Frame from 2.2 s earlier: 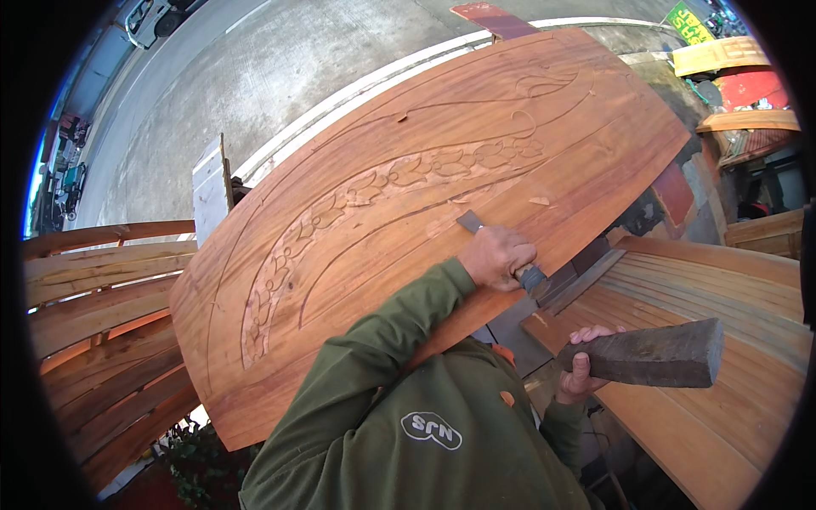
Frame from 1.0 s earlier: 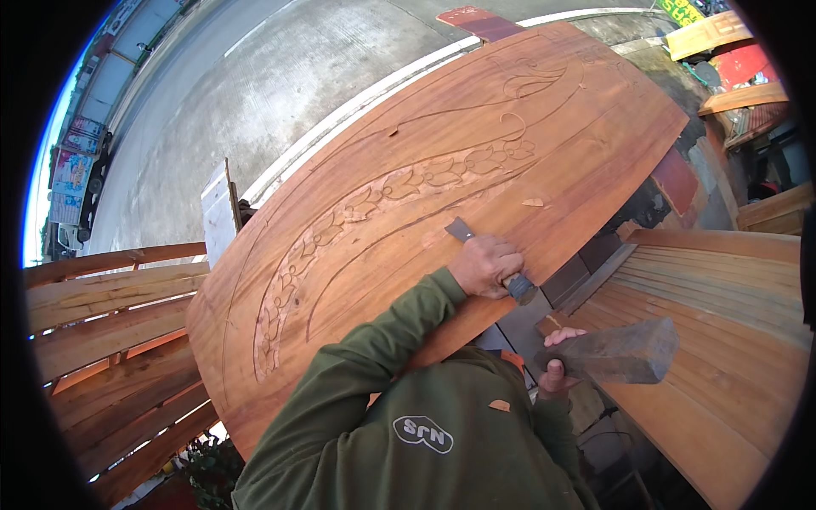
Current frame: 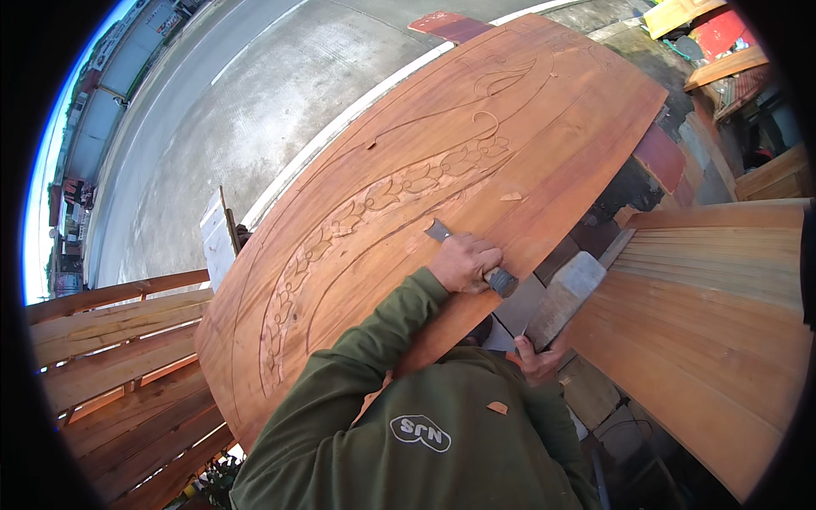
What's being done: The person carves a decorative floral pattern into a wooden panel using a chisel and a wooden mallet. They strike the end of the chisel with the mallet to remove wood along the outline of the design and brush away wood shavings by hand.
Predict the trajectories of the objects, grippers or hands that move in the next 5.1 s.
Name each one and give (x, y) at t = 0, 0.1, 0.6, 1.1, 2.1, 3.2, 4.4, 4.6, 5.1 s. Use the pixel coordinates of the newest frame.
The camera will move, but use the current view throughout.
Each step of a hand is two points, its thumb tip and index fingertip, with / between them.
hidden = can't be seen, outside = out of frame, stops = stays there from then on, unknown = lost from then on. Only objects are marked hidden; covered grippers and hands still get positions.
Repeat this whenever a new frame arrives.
flat steel chisel with wrapped handle: (471, 256) (477, 256) (468, 254) (472, 253) (464, 233) (471, 281) (458, 267) stops
dark wooden block mallet: (561, 302) (601, 364) (525, 281) (600, 371) (607, 293) (593, 370) (493, 310) (540, 399) (490, 324)
left hand: (497, 274)/(493, 265) (500, 272)/(496, 265) (497, 270)/(489, 262) (492, 271)/(492, 259) (491, 233)/(475, 236) (498, 291)/(485, 286) (484, 290)/(481, 282) stops
right hand: (515, 337)/(540, 318) (538, 359)/(555, 331) (505, 325)/(533, 311) (539, 358)/(558, 329) (546, 333)/(574, 310) (529, 372)/(571, 323) (509, 339)/(533, 309) (505, 347)/(534, 318) (510, 339)/(531, 310)

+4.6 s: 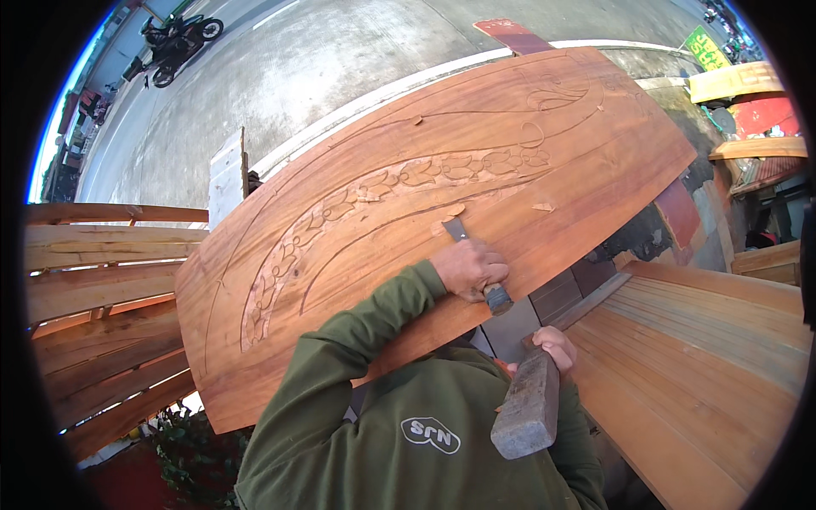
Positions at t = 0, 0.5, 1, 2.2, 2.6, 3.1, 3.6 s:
flat steel chisel with wrapped handle: (477, 265) (475, 264) (459, 291) (418, 161) (420, 168) (419, 165) (419, 175)
dark wooden block mallet: (530, 403) (493, 323) (565, 328) (539, 43) (421, 95) (447, 40) (423, 123)
left hand: (494, 290)/(493, 280) (491, 291)/(490, 281) (494, 310)/(477, 300) (418, 121)/(420, 134) (426, 133)/(423, 142) (424, 133)/(423, 143) (421, 139)/(422, 150)
right hand: (503, 347)/(539, 324) (508, 341)/(536, 316) (527, 352)/(561, 324) (533, 63)/(534, 49) (454, 99)/(424, 69) (439, 73)/(435, 52) (451, 113)/(417, 91)

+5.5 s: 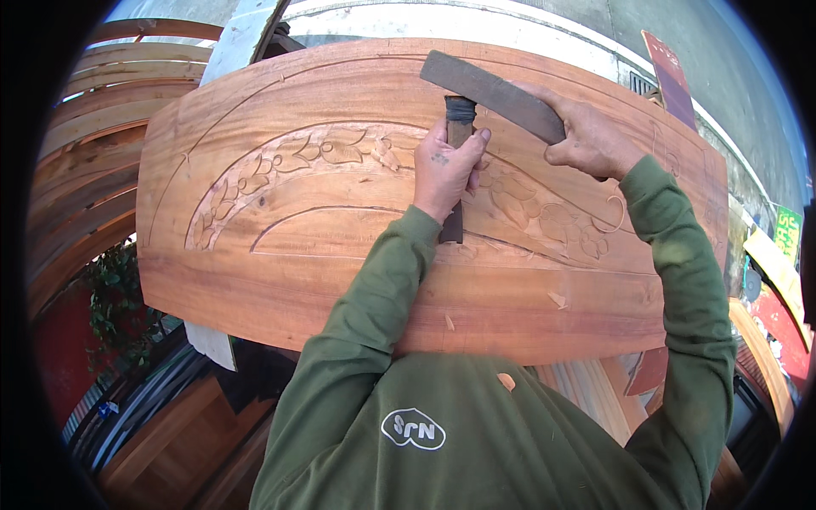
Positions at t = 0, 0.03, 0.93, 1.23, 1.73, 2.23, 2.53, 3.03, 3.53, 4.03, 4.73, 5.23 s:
flat steel chisel with wrapped handle: (455, 170) (456, 170) (455, 178) (453, 182) (450, 187) (460, 184) (477, 178) (483, 187) (485, 188) (425, 213) (494, 332) (476, 321)
dark wooden block mallet: (507, 102) (512, 95) (578, 48) (547, 64) (495, 117) (580, 89) (639, 74) (526, 118) (572, 84) (585, 163) (637, 356) (486, 453)
left hand: (487, 132)/(475, 135) (488, 131)/(477, 135) (485, 139)/(473, 144) (484, 142)/(473, 146) (478, 144)/(470, 148) (492, 141)/(485, 151) (501, 136)/(490, 142) (512, 148)/(502, 150) (513, 153)/(504, 156) (457, 172)/(454, 163) (506, 360)/(523, 355) (472, 349)/(484, 345)
right hand: (551, 146)/(519, 81) (555, 131)/(533, 65) (549, 95)/(562, 39) (543, 123)/(532, 56) (532, 145)/(507, 78) (562, 139)/(576, 68) (596, 94)/(614, 53) (567, 149)/(545, 78) (574, 157)/(561, 82) (575, 228)/(607, 159) (579, 343)/(610, 330) (472, 397)/(512, 412)

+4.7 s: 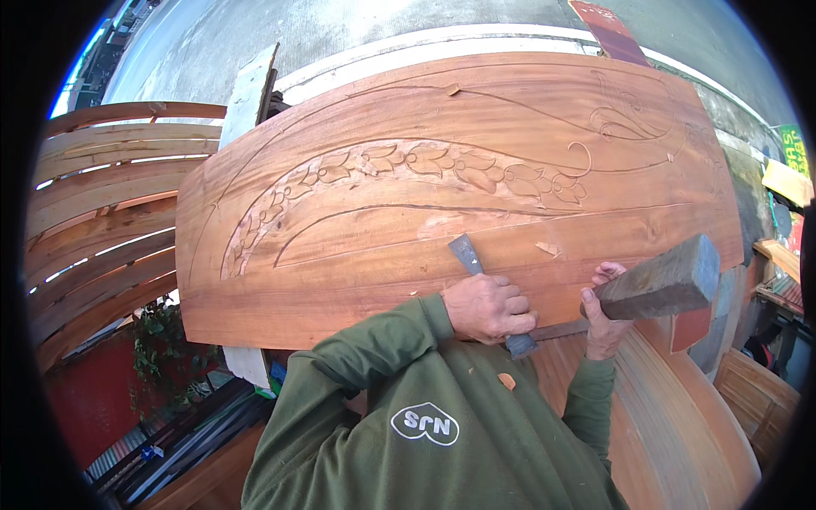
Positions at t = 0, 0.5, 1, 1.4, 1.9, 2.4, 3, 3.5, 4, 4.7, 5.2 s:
flat steel chisel with wrapped handle: (492, 296) (473, 290) (469, 282) (466, 267) (464, 270) (436, 289) (432, 282) (425, 278) (423, 270) (416, 267) (416, 259)
dark wooden block mallet: (653, 284) (518, 432) (485, 380) (484, 320) (479, 354) (488, 392) (442, 361) (416, 387) (416, 335) (401, 343) (420, 324)
left hand: (514, 324)/(526, 312) (478, 321)/(485, 311) (474, 315)/(477, 306) (475, 305)/(478, 298) (471, 302)/(479, 290) (448, 322)/(445, 315) (435, 316)/(437, 306) (433, 309)/(435, 300) (429, 307)/(432, 301) (427, 298)/(423, 290) (425, 295)/(424, 287)
right hand: (585, 289)/(615, 268) (492, 374)/(534, 378) (463, 359)/(508, 360) (468, 347)/(505, 348) (466, 350)/(511, 350) (442, 394)/(494, 387) (435, 369)/(479, 362) (423, 372)/(463, 368) (424, 360)/(459, 352) (421, 356)/(455, 346) (438, 344)/(464, 337)

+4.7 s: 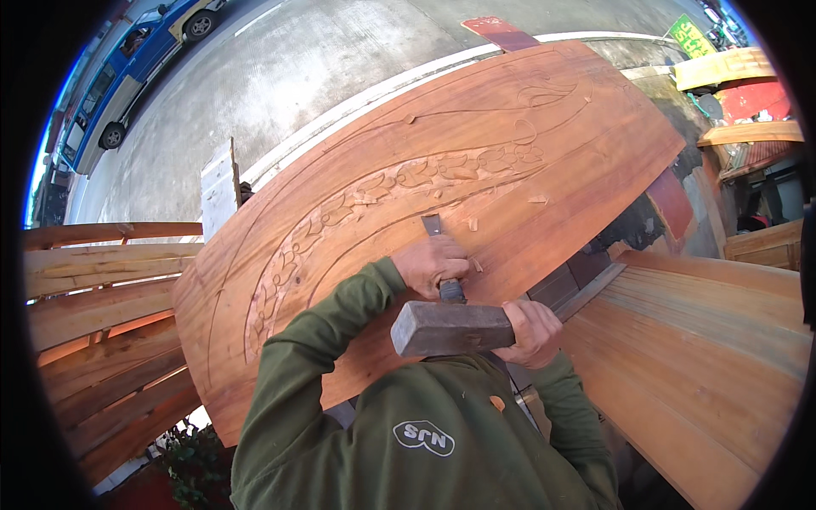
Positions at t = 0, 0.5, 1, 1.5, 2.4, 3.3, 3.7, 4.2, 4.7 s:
flat steel chisel with wrapped handle: (442, 259) (441, 250) (441, 267) (467, 262) (464, 270) (464, 260) (460, 263) (461, 254) (459, 254)
dark wooden block mallet: (459, 329) (469, 303) (507, 325) (485, 323) (489, 380) (484, 319) (478, 340) (479, 311) (486, 326)
left hand: (463, 283)/(458, 275) (461, 279)/(457, 270) (469, 285)/(462, 277) (489, 289)/(485, 280) (481, 298)/(477, 289) (484, 286)/(478, 277) (479, 288)/(472, 280) (482, 282)/(470, 272) (474, 277)/(474, 264)
right hand: (481, 335)/(509, 303) (492, 317)/(512, 291) (499, 344)/(538, 312) (494, 343)/(532, 313) (507, 339)/(523, 315) (507, 327)/(532, 298) (500, 340)/(528, 307) (505, 324)/(526, 300) (502, 325)/(527, 296)

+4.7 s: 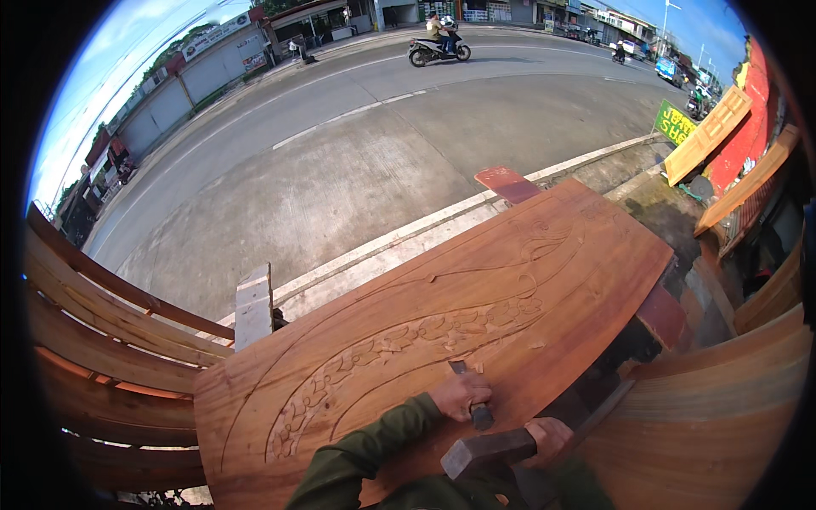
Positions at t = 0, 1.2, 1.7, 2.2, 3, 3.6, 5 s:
flat steel chisel with wrapped handle: (471, 394) (442, 355) (451, 356) (439, 380) (485, 404) (506, 414) (502, 388)
dark wooden block mallet: (492, 450) (537, 346) (543, 345) (538, 342) (556, 350) (593, 414) (552, 437)
left hand: (482, 412)/(483, 402) (452, 359)/(442, 353) (459, 362)/(445, 357) (449, 385)/(433, 383) (491, 401)/(495, 384) (525, 432)/(529, 422) (521, 404)/(520, 396)
right hand: (506, 448)/(527, 423) (527, 366)/(528, 364) (530, 365)/(531, 365) (528, 364)/(527, 361) (544, 375)/(543, 370) (563, 451)/(579, 430) (536, 446)/(567, 414)

